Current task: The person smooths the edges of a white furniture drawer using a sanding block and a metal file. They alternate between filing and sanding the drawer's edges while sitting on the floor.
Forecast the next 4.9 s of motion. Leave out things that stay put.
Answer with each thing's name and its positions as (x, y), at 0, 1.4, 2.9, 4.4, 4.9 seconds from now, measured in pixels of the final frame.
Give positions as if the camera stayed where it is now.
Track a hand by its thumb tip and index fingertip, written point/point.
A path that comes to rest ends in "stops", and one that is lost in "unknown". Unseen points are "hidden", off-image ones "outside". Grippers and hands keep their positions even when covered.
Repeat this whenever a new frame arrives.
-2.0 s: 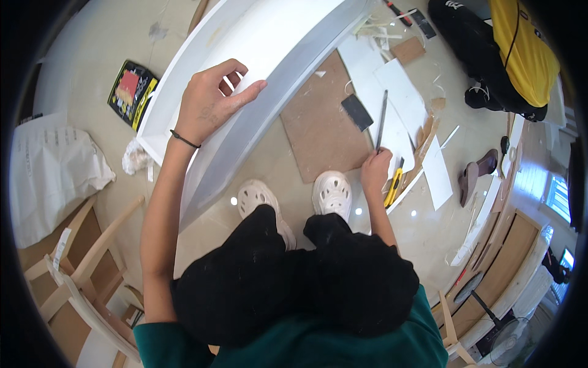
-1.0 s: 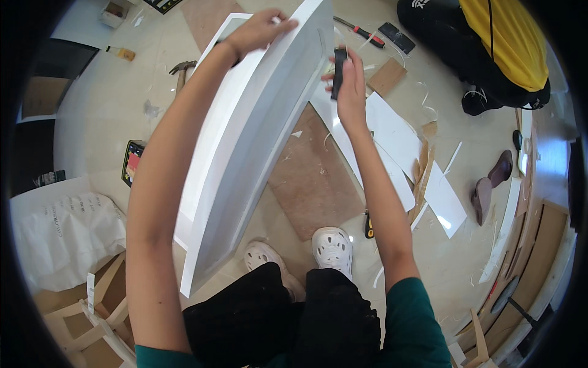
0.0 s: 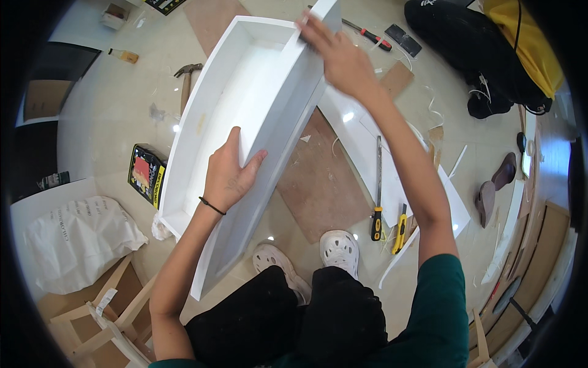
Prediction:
black sanding block: (310, 28) (330, 22) (281, 119) (256, 145) (276, 101)
white furniture drawer: (246, 133) (243, 127) (240, 143) (226, 166) (224, 169)
left hand: (265, 153)/(243, 136) (243, 199)/(222, 188) (244, 202)/(222, 188) (236, 217)/(219, 190) (239, 217)/(218, 188)
right hand: (335, 48)/(309, 16) (345, 37)/outside (299, 118)/(271, 86) (275, 150)/(245, 126) (281, 137)/(253, 106)

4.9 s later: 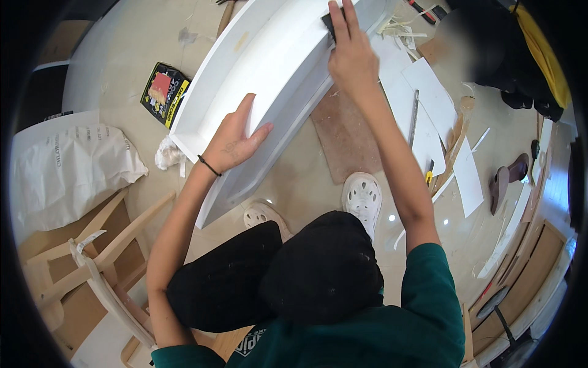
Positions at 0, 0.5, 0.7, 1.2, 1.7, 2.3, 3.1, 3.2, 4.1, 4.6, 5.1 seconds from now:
black sanding block: (334, 26) (300, 65) (310, 63) (327, 32) (280, 96) (272, 109) (267, 118) (253, 139) (251, 152) (284, 90) (265, 115)
white furniture drawer: (266, 78) (265, 79) (268, 80) (267, 81) (262, 84) (252, 88) (246, 95) (245, 97) (241, 104) (244, 106) (244, 109)
left hand: (273, 129)/(251, 100) (272, 132)/(249, 99) (268, 131)/(248, 98) (266, 131)/(249, 98) (262, 149)/(246, 112) (247, 143)/(248, 118) (234, 123)/(248, 116) stops
right hand: (334, 56)/(317, 18) (321, 80)/(300, 43) (327, 71)/(313, 30) (329, 63)/(311, 22) (303, 95)/(281, 58) (291, 114)/(268, 82) (280, 126)/(257, 95) (274, 139)/(249, 111) (275, 140)/(246, 113) (289, 115)/(265, 86) (286, 123)/(252, 103)

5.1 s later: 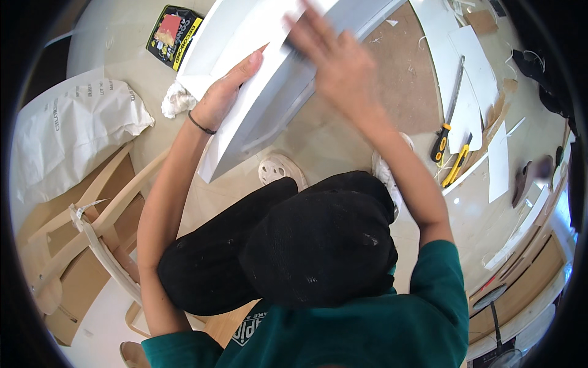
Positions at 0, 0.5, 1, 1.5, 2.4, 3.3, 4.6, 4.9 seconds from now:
black sanding block: (300, 42) (303, 39) (290, 39) (305, 40) (325, 23) (361, 45) (293, 55) (301, 47)
white furniture drawer: (273, 35) (275, 35) (269, 37) (271, 36) (274, 44) (264, 48) (254, 64) (255, 66)
left hand: (258, 49)/(271, 47) (258, 49)/(270, 47) (254, 53)/(266, 48) (259, 49)/(272, 48) (255, 50)/(266, 49) (264, 95)/(255, 69) (239, 86)/(243, 91) (239, 85)/(243, 90)
right hand: (324, 56)/(286, 25) (324, 50)/(299, 6) (312, 62)/(275, 25) (315, 63)/(285, 29) (328, 43)/(303, 11) (341, 65)/(354, 17) (284, 97)/(253, 69) (284, 100)/(251, 71)

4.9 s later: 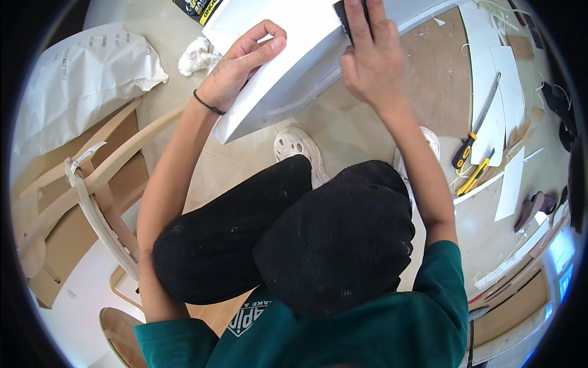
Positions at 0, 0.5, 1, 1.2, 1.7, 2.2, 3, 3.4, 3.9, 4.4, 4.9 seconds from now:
black sanding block: (353, 18) (289, 64) (287, 73) (347, 21) (286, 89) (461, 80) (331, 22) (315, 46) (353, 4) (297, 63) (369, 4)
white furniture drawer: (301, 26) (303, 24) (310, 22) (305, 26) (310, 18) (322, 17) (317, 9) (320, 9) (318, 11) (320, 14) (313, 17)
left hand: (280, 41)/(282, 48) (275, 42)/(277, 47) (274, 42)/(275, 49) (276, 41)/(275, 47) (272, 43)/(273, 48) (305, 55)/(276, 45) outside outside outside outside outside
right hand: (321, 70)/(297, 29) (309, 80)/(279, 49) (307, 87)/(269, 57) (328, 60)/(303, 23) (309, 87)/(263, 65) (437, 103)/(483, 62) (339, 62)/(316, 17) (337, 68)/(307, 30) (351, 52)/(320, 7) (331, 68)/(293, 37) (351, 52)/(326, 3)

